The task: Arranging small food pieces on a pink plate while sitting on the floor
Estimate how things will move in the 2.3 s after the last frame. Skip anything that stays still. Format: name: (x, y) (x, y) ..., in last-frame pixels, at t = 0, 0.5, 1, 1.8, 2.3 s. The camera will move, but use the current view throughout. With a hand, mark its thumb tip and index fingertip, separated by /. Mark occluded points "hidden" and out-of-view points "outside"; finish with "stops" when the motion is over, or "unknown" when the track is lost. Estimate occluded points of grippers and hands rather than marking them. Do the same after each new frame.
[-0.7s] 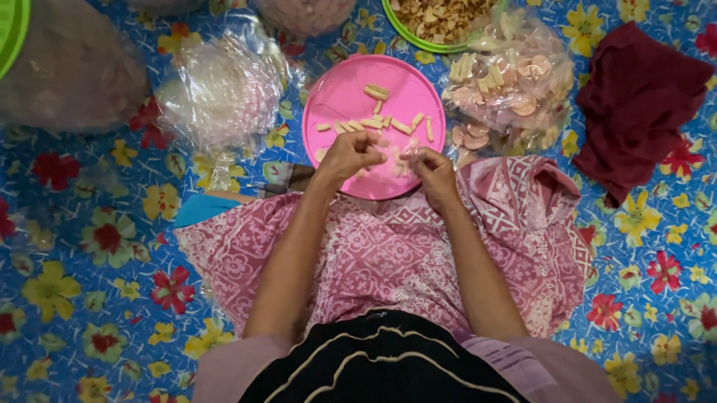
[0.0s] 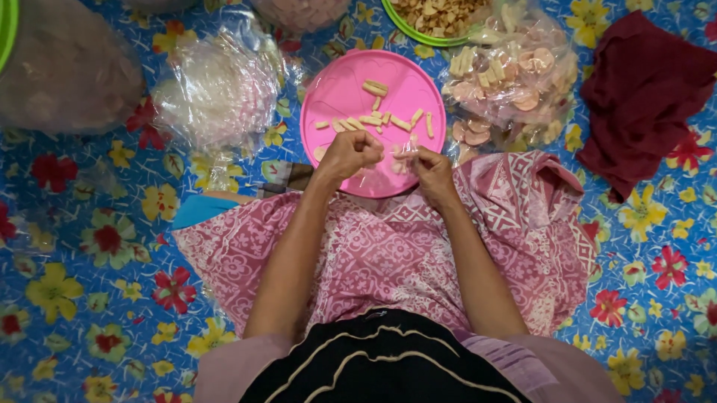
left hand: (385, 155)/(381, 146) (375, 140)/(380, 134) (380, 146)/(381, 131) (393, 149)/(394, 139) (389, 144)/(387, 144)
right hand: (407, 159)/(401, 160) (407, 158)/(399, 154) (404, 157)/(398, 146) (406, 156)/(419, 129) (397, 160)/(407, 126)

